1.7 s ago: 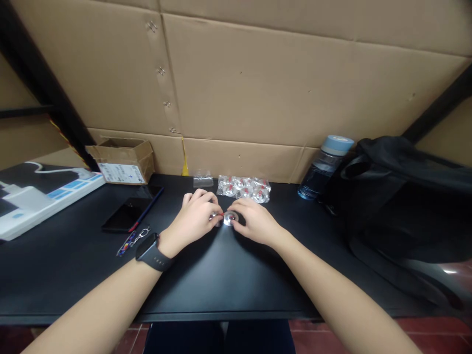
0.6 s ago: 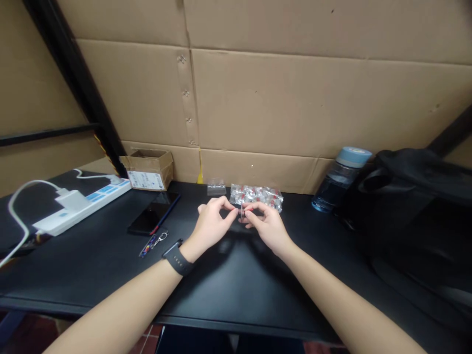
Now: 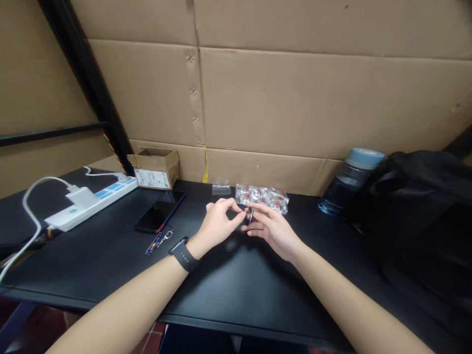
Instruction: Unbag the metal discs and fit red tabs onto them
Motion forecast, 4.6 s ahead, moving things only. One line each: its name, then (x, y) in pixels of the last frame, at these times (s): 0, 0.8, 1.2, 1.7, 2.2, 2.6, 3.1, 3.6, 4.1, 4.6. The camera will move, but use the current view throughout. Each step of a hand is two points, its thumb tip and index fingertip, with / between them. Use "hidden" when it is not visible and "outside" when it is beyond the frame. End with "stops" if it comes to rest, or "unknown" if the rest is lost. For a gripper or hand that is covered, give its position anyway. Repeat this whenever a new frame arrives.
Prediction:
metal disc with red tab: (249, 215) (270, 205) (282, 206) (267, 221) (265, 233) (260, 231) (251, 230) (248, 219) stops
small clear plastic bag: (221, 188) (221, 188) (213, 197) (243, 221) (243, 222) (243, 222) (241, 221) (242, 219) (245, 226) (246, 228)
left hand: (243, 213)/(242, 216) (228, 208)/(225, 197) (226, 218)/(224, 212) (247, 253)/(260, 245) (237, 246)/(254, 240) (238, 250)/(254, 245) (239, 252)/(258, 243) (236, 247)/(247, 239) (239, 249)/(250, 240) (237, 227)/(242, 218)
right hand: (254, 212)/(248, 205) (265, 212)/(263, 195) (270, 214)/(270, 196) (264, 236)/(258, 212) (262, 252)/(260, 234) (255, 242)/(256, 232) (256, 235)/(251, 231) (250, 223)/(256, 218) (248, 218)/(251, 216) (258, 225)/(254, 218)

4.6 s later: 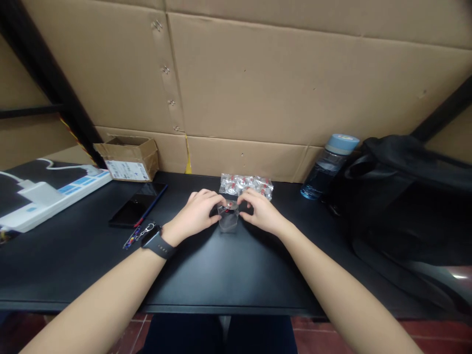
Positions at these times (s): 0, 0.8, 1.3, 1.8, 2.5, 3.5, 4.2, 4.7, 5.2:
metal disc with red tab: (229, 206) (230, 210) (230, 212) (233, 212) (231, 212) (231, 196) (235, 197) stops
small clear plastic bag: (229, 216) (230, 208) (230, 212) (233, 212) (231, 212) (231, 196) (235, 197) stops
left hand: (221, 216)/(226, 207) (223, 208)/(226, 199) (224, 218)/(230, 202) (225, 213)/(230, 194) (224, 213)/(229, 197) (219, 205)/(221, 200) (212, 212)/(216, 199) (208, 207)/(213, 197) (209, 212)/(215, 201)
right hand: (241, 213)/(238, 206) (242, 210)/(236, 203) (237, 217)/(236, 215) (239, 216)/(242, 211) (238, 216)/(238, 212) (239, 207)/(237, 205) (226, 253)/(220, 218) (291, 212)/(294, 201) (286, 209)/(287, 201)

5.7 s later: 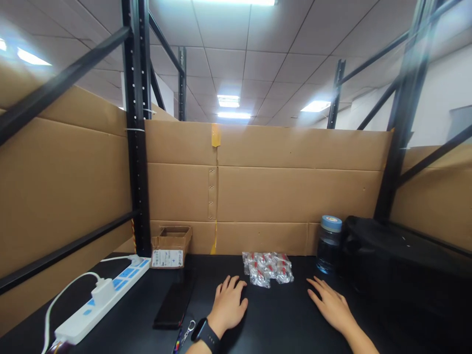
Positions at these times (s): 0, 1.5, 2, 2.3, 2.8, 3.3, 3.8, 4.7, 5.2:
metal disc with red tab: (260, 279) (262, 279) (258, 285) (270, 301) (279, 320) stops
small clear plastic bag: (260, 279) (262, 279) (259, 285) (270, 304) (277, 287) (282, 292) (279, 288) (233, 251) (226, 254)
left hand: (244, 302)/(246, 286) (257, 290)/(261, 270) (260, 292)/(262, 275) (261, 297)/(261, 277) (267, 315)/(268, 285) (273, 300)/(283, 284) (277, 303)/(281, 302) (235, 265)/(242, 258) (230, 266)/(230, 258)
right hand: (311, 291)/(308, 281) (276, 294)/(265, 278) (269, 285)/(263, 284) (272, 280)/(268, 283) (285, 270)/(282, 273) (284, 272)/(279, 276) (282, 278)/(277, 274) (285, 271)/(279, 270) (289, 284)/(279, 273)

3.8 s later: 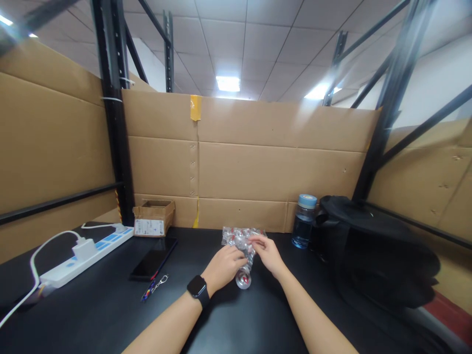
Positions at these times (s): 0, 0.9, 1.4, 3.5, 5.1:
small clear plastic bag: (247, 253) (210, 222) (206, 227) (204, 233) (204, 233)
left hand: (244, 264)/(248, 264) (212, 234)/(219, 229) (209, 237)/(211, 231) unknown
right hand: (251, 244)/(248, 242) (256, 240)/(252, 239) (261, 252)/(254, 244) (261, 253)/(259, 248) (260, 245)/(256, 244)

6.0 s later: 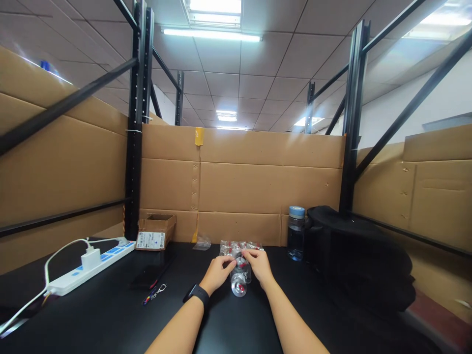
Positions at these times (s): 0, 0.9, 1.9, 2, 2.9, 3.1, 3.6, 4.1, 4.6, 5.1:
metal disc with red tab: (241, 262) (234, 276) stops
small clear plastic bag: (241, 263) (235, 251) (231, 258) (231, 256) (215, 243) (207, 234) (202, 240) stops
metal disc with red tab: hidden hidden hidden hidden hidden (249, 252) (249, 252) (247, 254) (250, 249) (236, 256)
small clear plastic bag: hidden hidden hidden hidden hidden (249, 251) (249, 251) (247, 253) (250, 248) (236, 255)
left hand: (236, 262)/(238, 266) (231, 251)/(233, 250) (227, 256)/(226, 243) (234, 265)/(231, 246) (213, 251)/(220, 247) (203, 248)/(212, 238) (203, 255)/(207, 247) (205, 258)/(209, 252) (217, 254)/(221, 252) (231, 255)/(234, 252)
right hand: (241, 251)/(239, 254) (239, 248)/(242, 243) (236, 258)/(235, 246) (237, 257)/(238, 244) (246, 255)/(242, 251) (250, 260)/(246, 253) (248, 267)/(242, 257) (247, 266)/(241, 256) (255, 250)/(254, 244) (237, 256)/(241, 252)

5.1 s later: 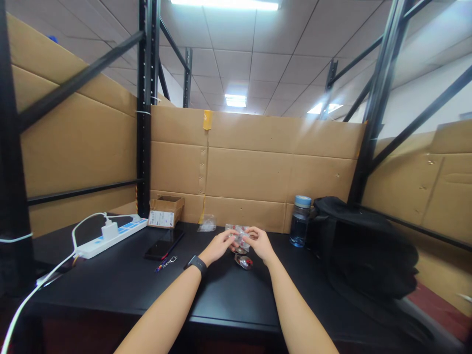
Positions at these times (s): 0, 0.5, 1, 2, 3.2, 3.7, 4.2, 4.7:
metal disc with red tab: (240, 238) (241, 239) (242, 241) (243, 257) (247, 258) stops
small clear plastic bag: (240, 237) (241, 238) (242, 240) (242, 247) (244, 240) (241, 234) (239, 236) (239, 240)
left hand: (236, 237)/(239, 235) (238, 237)/(238, 239) (236, 234)/(238, 250) (237, 256)/(237, 249) (239, 243)/(239, 244) (233, 236)/(230, 238) (236, 241)/(228, 239) (234, 244)/(236, 230)
right hand: (242, 238)/(245, 235) (243, 237)/(246, 235) (246, 234)/(248, 235) (244, 232)/(245, 234) (249, 227)/(251, 226) (250, 229)/(252, 225) (249, 233)/(245, 229) (245, 238)/(243, 223)

